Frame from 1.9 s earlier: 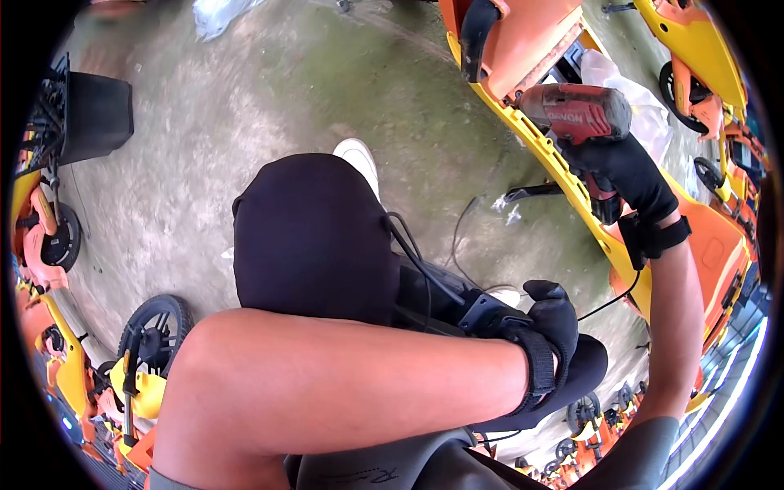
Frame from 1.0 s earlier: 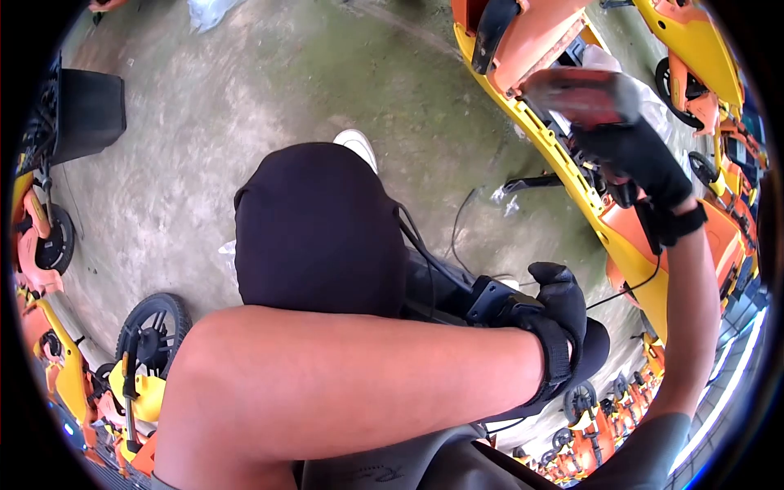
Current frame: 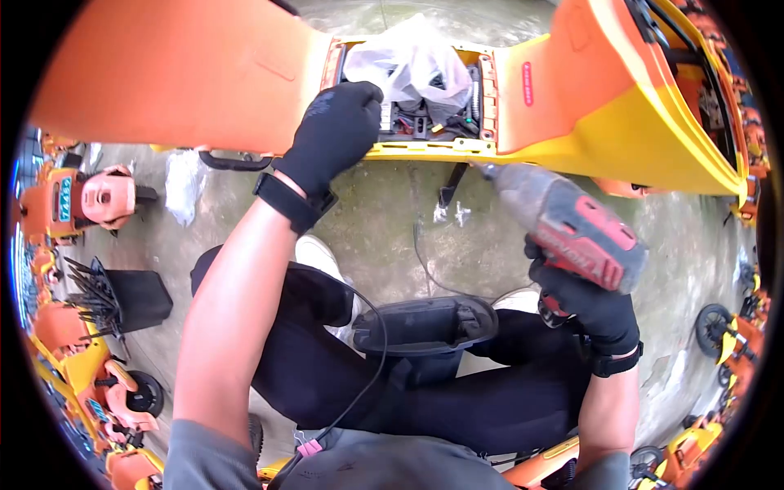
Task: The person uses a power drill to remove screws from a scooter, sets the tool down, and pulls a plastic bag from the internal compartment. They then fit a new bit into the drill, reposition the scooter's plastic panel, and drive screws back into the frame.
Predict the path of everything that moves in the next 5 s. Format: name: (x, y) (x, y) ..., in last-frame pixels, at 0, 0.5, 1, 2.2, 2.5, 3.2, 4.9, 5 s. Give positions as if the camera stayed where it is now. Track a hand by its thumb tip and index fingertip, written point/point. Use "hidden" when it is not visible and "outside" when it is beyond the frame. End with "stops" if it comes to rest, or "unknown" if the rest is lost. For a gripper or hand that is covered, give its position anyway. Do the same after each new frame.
red and grey cordless drill: (572, 235) (545, 266) (520, 267) (598, 265) (582, 276) (580, 288) (536, 292) (534, 294)
translucent plastic bag of screws: (414, 67) (436, 76) (425, 74) (443, 77) (454, 72) (479, 90) (406, 67) (410, 68)
left hand: (373, 101)/(374, 95) (426, 83)/(428, 82) (461, 82)/(458, 83) (450, 79)/(441, 82) (467, 84)/(459, 86) (445, 60)/(449, 61) (371, 49)/(373, 53) (372, 42)/(378, 50)
right hand: (542, 276)/(542, 246) (529, 307)/(545, 254) (527, 299)/(540, 268) (590, 294)/(584, 281) (578, 305)/(583, 277) (571, 328)/(588, 286) (542, 320)/(544, 301) (542, 321)/(543, 302)

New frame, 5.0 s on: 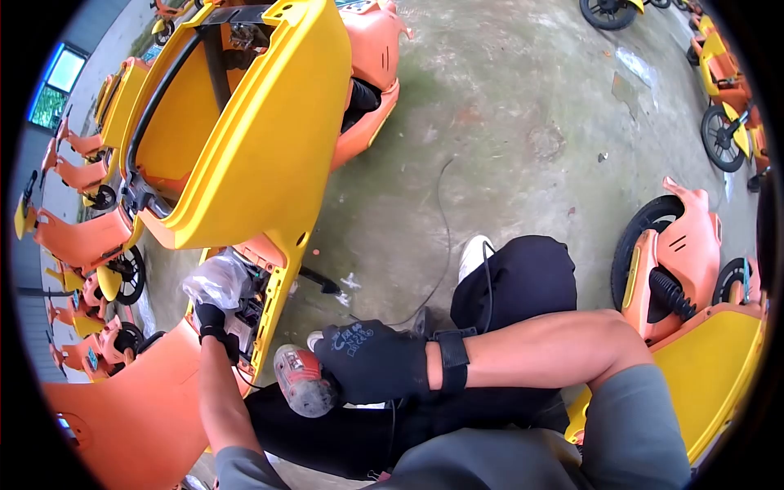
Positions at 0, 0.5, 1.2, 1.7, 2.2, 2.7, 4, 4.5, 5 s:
red and grey cordless drill: (305, 380) (310, 376) (310, 321) (324, 307) (331, 303) (347, 305) (540, 41) (500, 156) (447, 194)
translucent plastic bag of screws: (218, 282) (215, 281) (206, 294) stops
small black screw: hidden hidden hidden (202, 326) (201, 333) (209, 337) hidden (426, 114) (423, 151)
left hand: (198, 285)/(208, 279) (208, 289)/(205, 283) (171, 318)/(174, 319) (194, 324)/(207, 318) (193, 330)/(203, 320) (199, 334)/(210, 327) (321, 277)/(325, 272) (325, 244)/(317, 235) (316, 220)/(307, 206)
right hand: (337, 376)/(335, 359) (343, 374)/(340, 357) (324, 377)/(302, 333) (332, 371)/(301, 330) (338, 365)/(309, 330) (364, 354)/(323, 337) (498, 101)/(419, 36) (491, 174)/(480, 155) (455, 202)/(453, 177)

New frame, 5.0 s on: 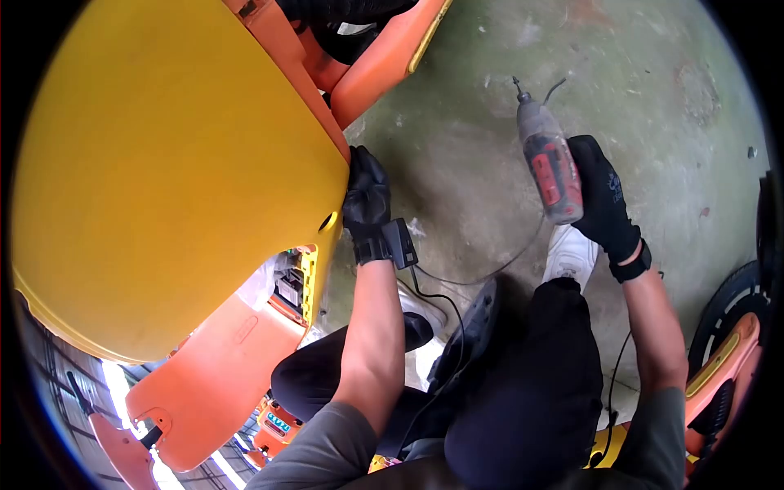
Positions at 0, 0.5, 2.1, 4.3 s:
small black screw: (514, 80) (515, 92) stops
left hand: (354, 175)/(343, 150) (352, 179)/(341, 155) (385, 222)/(386, 194) (326, 111)/(314, 100)
right hand: (560, 186)/(565, 142) (567, 157)/(562, 134) (300, 52)/(284, 75) (543, 85)/(536, 61)

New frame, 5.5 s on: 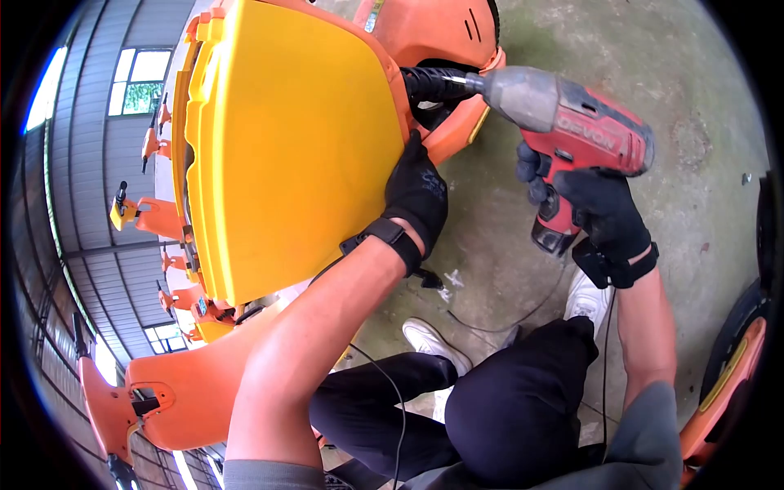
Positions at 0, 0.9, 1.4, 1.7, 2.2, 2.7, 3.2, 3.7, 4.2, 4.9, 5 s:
red and grey cordless drill: (571, 132) (534, 99) (524, 90) (545, 106) (663, 150) outside (366, 468) (330, 391) (400, 386) (367, 402) (371, 401)
translucent plastic bag of screws: hidden hidden hidden (300, 298) (300, 298) (291, 303) (298, 292) (308, 282) (313, 279) (317, 273) (317, 273)
small black screw: (439, 77) (392, 69) (389, 68) hidden hidden hidden hidden hidden hidden hidden hidden
left hand: (412, 164)/(416, 149) (416, 171)/(406, 161) (429, 181)/(421, 175) (416, 144)/(415, 137) (439, 251)/(433, 242) (286, 313)/(290, 317) (286, 305)/(292, 301) (314, 281)/(313, 279) (325, 285)/(319, 278) (322, 279)/(315, 273) (322, 280)/(315, 274)
right hand: (560, 172)/(538, 141) (521, 142)/(505, 122) (513, 136)/(499, 112) (536, 146)/(524, 123) (644, 185)/(622, 129) unknown

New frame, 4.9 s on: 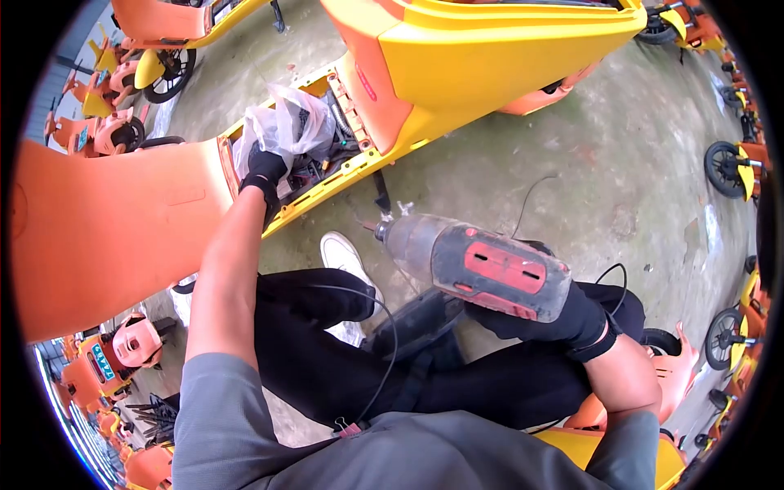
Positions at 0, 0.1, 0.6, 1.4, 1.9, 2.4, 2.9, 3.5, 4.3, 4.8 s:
red and grey cordless drill: (480, 267) (481, 267) (488, 270) (534, 224) (523, 231) (524, 231) (535, 240) (561, 235) (719, 196) (626, 164)
small black screw: hidden hidden hidden hidden (360, 174) (365, 177) (369, 197) (367, 165) hidden hidden
left hand: (296, 136)/(280, 129) (295, 137)/(278, 130) (272, 137)/(267, 136) (306, 150)/(326, 139) (345, 168)/(370, 161) (349, 169)/(365, 179) (355, 180)/(367, 196) (305, 119)/(333, 118) (567, 29)/outside unknown
right hand: (480, 309)/(462, 262) (482, 310)/(463, 262) (480, 315)/(467, 279) (507, 285)/(490, 221) (498, 293)/(482, 235) (496, 293)/(482, 238) (512, 282)/(509, 245) (535, 303)/(509, 231) (738, 197)/(716, 136) unknown

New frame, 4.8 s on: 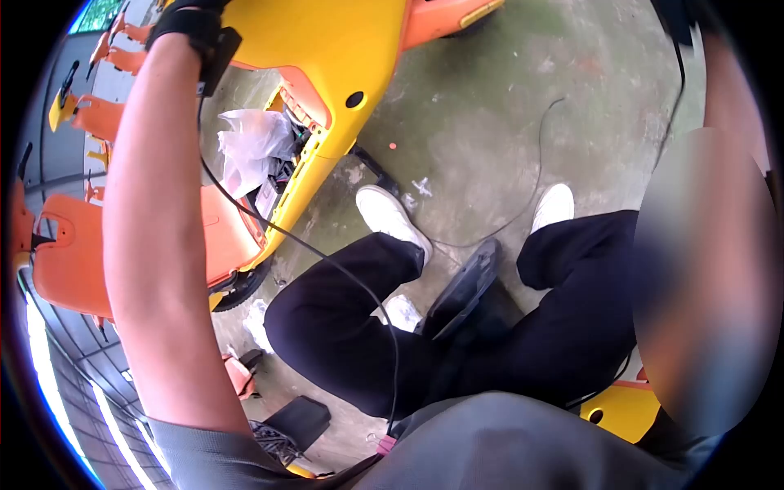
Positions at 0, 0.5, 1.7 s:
red and grey cordless drill: (589, 37) (506, 66) (421, 134)

